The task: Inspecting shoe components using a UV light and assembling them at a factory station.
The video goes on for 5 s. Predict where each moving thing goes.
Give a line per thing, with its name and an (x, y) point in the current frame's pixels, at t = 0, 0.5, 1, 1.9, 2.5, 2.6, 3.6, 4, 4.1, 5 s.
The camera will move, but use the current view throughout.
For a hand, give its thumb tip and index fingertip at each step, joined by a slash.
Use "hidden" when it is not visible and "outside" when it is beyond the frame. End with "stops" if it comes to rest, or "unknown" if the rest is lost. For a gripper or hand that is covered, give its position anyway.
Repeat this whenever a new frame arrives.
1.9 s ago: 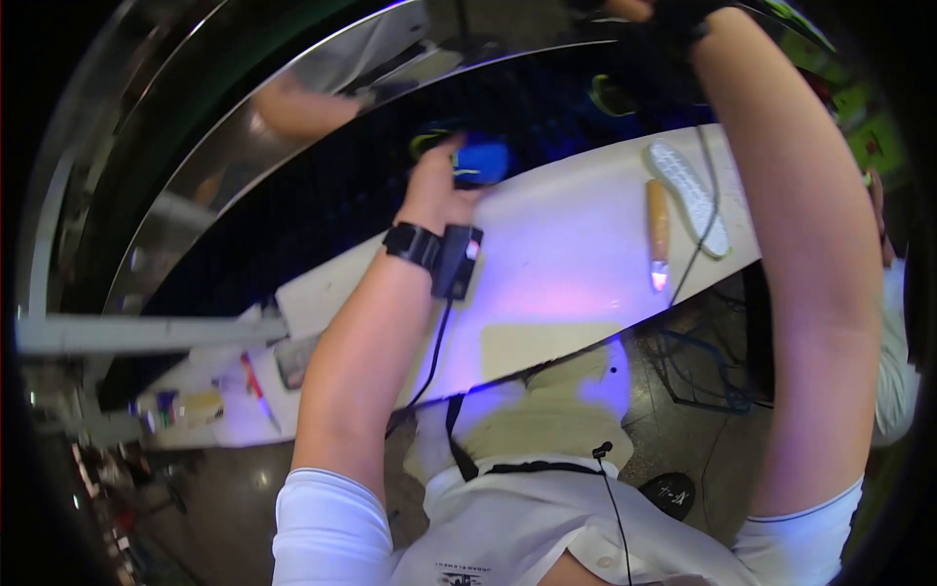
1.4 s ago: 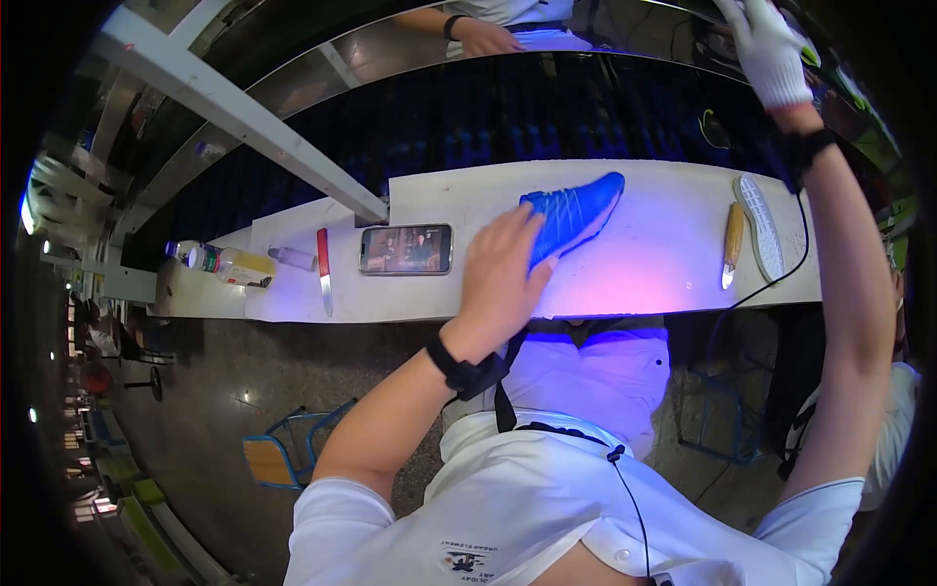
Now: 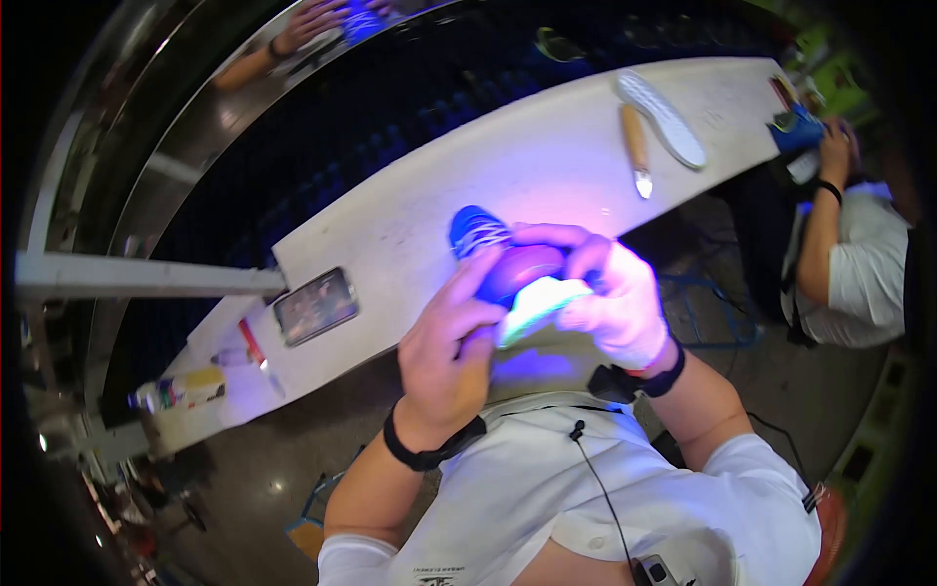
blue shoe upper on a last: (501, 259) (507, 286) (500, 281) (421, 316) (445, 304) (457, 295) (535, 268) (582, 243) (588, 236) (507, 233)
white and green shoe sole: (539, 309) (533, 341) (513, 350) (433, 362) (458, 361) (464, 355) (571, 331) (611, 279) (616, 270) (565, 212)
left hand: (498, 321)/(492, 317) (521, 372)/(469, 345) (509, 367)/(485, 316) (418, 377)/(382, 317) (442, 377)/(407, 297) (450, 379)/(418, 294) (567, 339)/(529, 317) (565, 300)/(553, 274) (576, 291)/(571, 260) (541, 280)/(492, 183)
right hand: (559, 320)/(570, 291) (536, 357)/(561, 320) (512, 376)/(548, 330) (463, 349)/(481, 308) (486, 334)/(505, 300) (495, 332)/(517, 292) (554, 380)/(559, 300) (656, 270)/(643, 244) (669, 257)/(650, 232) (558, 240)/(519, 157)

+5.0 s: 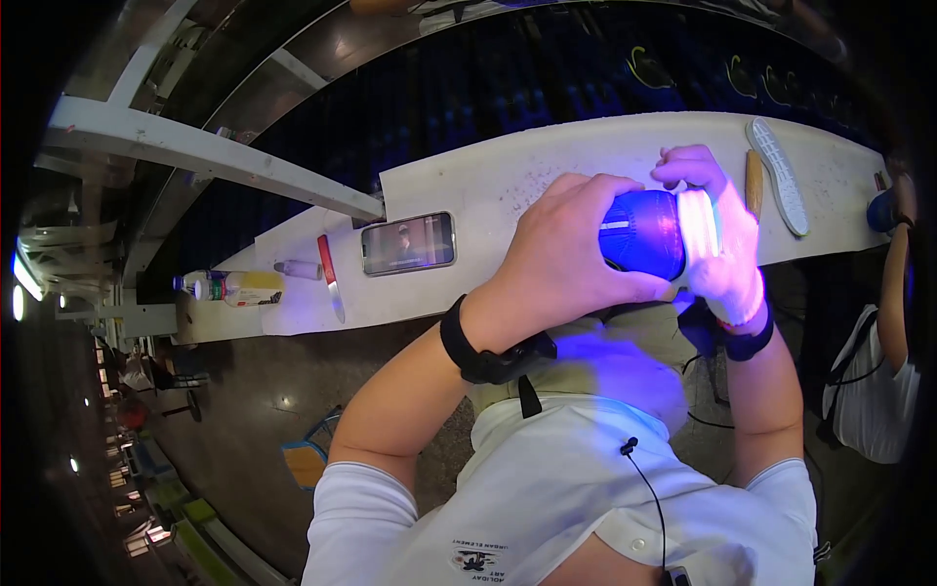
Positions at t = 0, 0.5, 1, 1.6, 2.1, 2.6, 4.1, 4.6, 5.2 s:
blue shoe upper on a last: (641, 234) (577, 219) (687, 223) (614, 283) hidden hidden hidden hidden hidden
white and green shoe sole: (698, 234) (603, 191) (702, 197) (621, 331) hidden hidden hidden hidden hidden
blue shoe upper on a last: (649, 67) (649, 67) (649, 67) (649, 67) (649, 67) (649, 67) (614, 193) (632, 229) (629, 244)
white and green shoe sole: hidden hidden hidden hidden hidden outside (811, 182) (733, 235) (654, 307)
left hand: (654, 290)/(638, 183) (601, 257)/(558, 208) (699, 271)/(662, 192) (623, 373)/(618, 279) (590, 378)/(560, 261) (526, 312)/(498, 253) (621, 215)/(597, 189) (647, 262)/(638, 202) (623, 307)/(609, 292)
right hand: (698, 259)/(667, 168) (612, 141)/(588, 151) (712, 179)/(685, 167) (632, 327)/(658, 242) (788, 95)/(777, 76) unknown

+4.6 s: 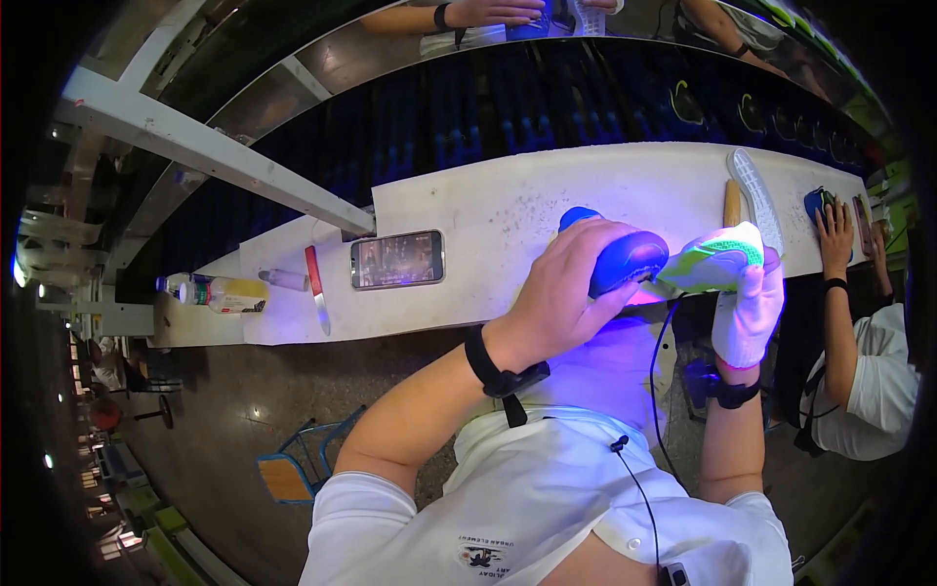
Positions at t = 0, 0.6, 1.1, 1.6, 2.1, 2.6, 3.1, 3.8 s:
blue shoe upper on a last: (618, 255) (603, 268) (598, 291) (597, 291) (544, 298) (500, 309) (511, 309) (633, 296)
white and green shoe sole: (710, 259) (636, 327) (615, 344) (595, 353) (533, 355) (501, 353) (516, 358) (655, 356)
left hand: (631, 285)/(625, 230) (608, 327)/(597, 313) (600, 371)/(566, 340) (598, 360)/(592, 316) (557, 372)/(543, 312) (501, 365)/(471, 277) (496, 372)/(496, 283) (630, 363)/(615, 336)
right hand: (753, 272)/(736, 252) (660, 342)/(669, 319) (622, 360)/(646, 335) (593, 376)/(633, 347) (555, 355)/(575, 327) (540, 322)/(551, 313) (543, 341)/(568, 323) (635, 385)/(667, 304)

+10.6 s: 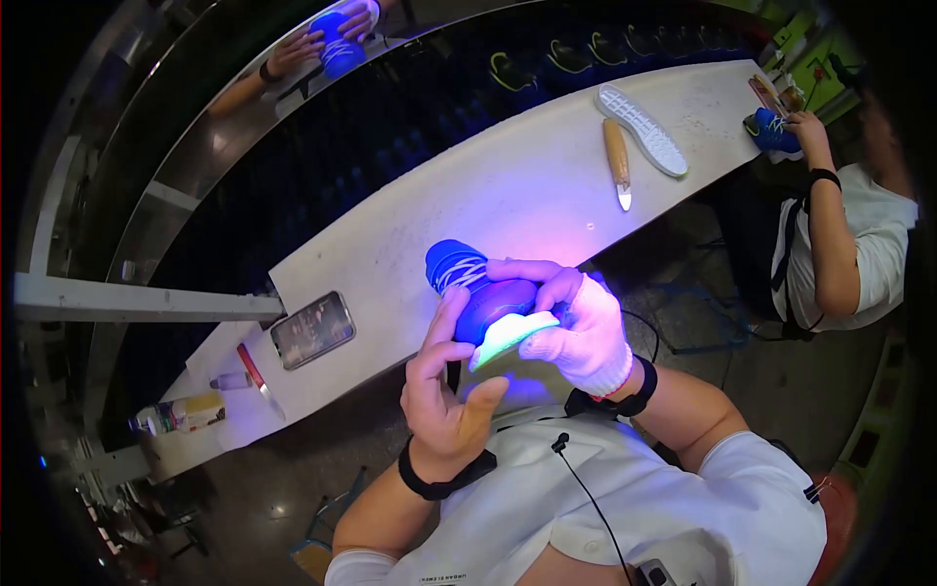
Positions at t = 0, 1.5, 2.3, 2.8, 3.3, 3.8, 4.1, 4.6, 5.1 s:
blue shoe upper on a last: (477, 290) (422, 337) (445, 306) (498, 275) (490, 290) (538, 257) (533, 253) (432, 236) (412, 272)
white and green shoe sole: (512, 337) (440, 390) (436, 362) (508, 339) (538, 337) (573, 285) (566, 285) (489, 235) (467, 218)
left hand: (501, 375)/(467, 348) (434, 413)/(407, 386) (415, 389)/(380, 327) (490, 355)/(466, 330) (535, 348)/(498, 340) (539, 309)/(527, 279) (528, 306)/(526, 269) (473, 285)/(439, 193) (458, 296)/(410, 258)
right hand: (522, 348)/(535, 319) (465, 336)/(467, 318) (455, 372)/(473, 302) (491, 377)/(494, 299) (513, 369)/(510, 289) (612, 267)/(594, 246) (582, 295)/(579, 249) (487, 227)/(459, 170) (466, 140)/(447, 168)

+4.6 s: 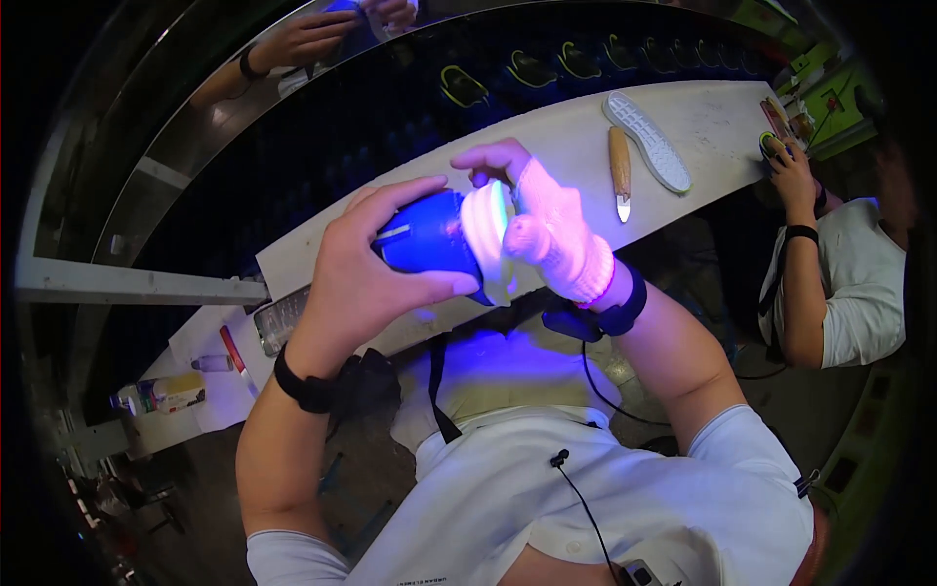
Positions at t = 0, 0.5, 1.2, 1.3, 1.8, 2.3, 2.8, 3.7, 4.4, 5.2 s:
blue shoe upper on a last: (429, 237) (412, 266) (556, 288) (538, 323) (414, 324) (458, 293) hidden hidden hidden hidden
white and green shoe sole: (488, 237) (463, 217) (568, 248) (561, 301) (451, 350) (477, 351) hidden hidden hidden hidden
blue shoe upper on a last: (463, 86) (463, 86) (463, 86) (463, 86) (463, 86) (463, 86) (463, 86) (424, 119) (436, 234) (460, 282)
white and green shoe sole: hidden hidden hidden hidden hidden outside outside hidden (658, 65) (577, 315)
left hand: (466, 287)/(438, 188) (449, 296)/(402, 252) (556, 330)/(522, 258) (514, 352)/(506, 286) (419, 366)/(385, 324) (424, 376)/(345, 262) (409, 354)/(356, 295) (421, 111)/(424, 108) (445, 257)/(418, 218) (481, 299)/(438, 271)
right hand: (487, 232)/(462, 166) (472, 135)/(450, 163) (560, 256)/(520, 221) (538, 319)/(509, 254) (459, 362)/(455, 273) (526, 293)/(531, 248) unknown

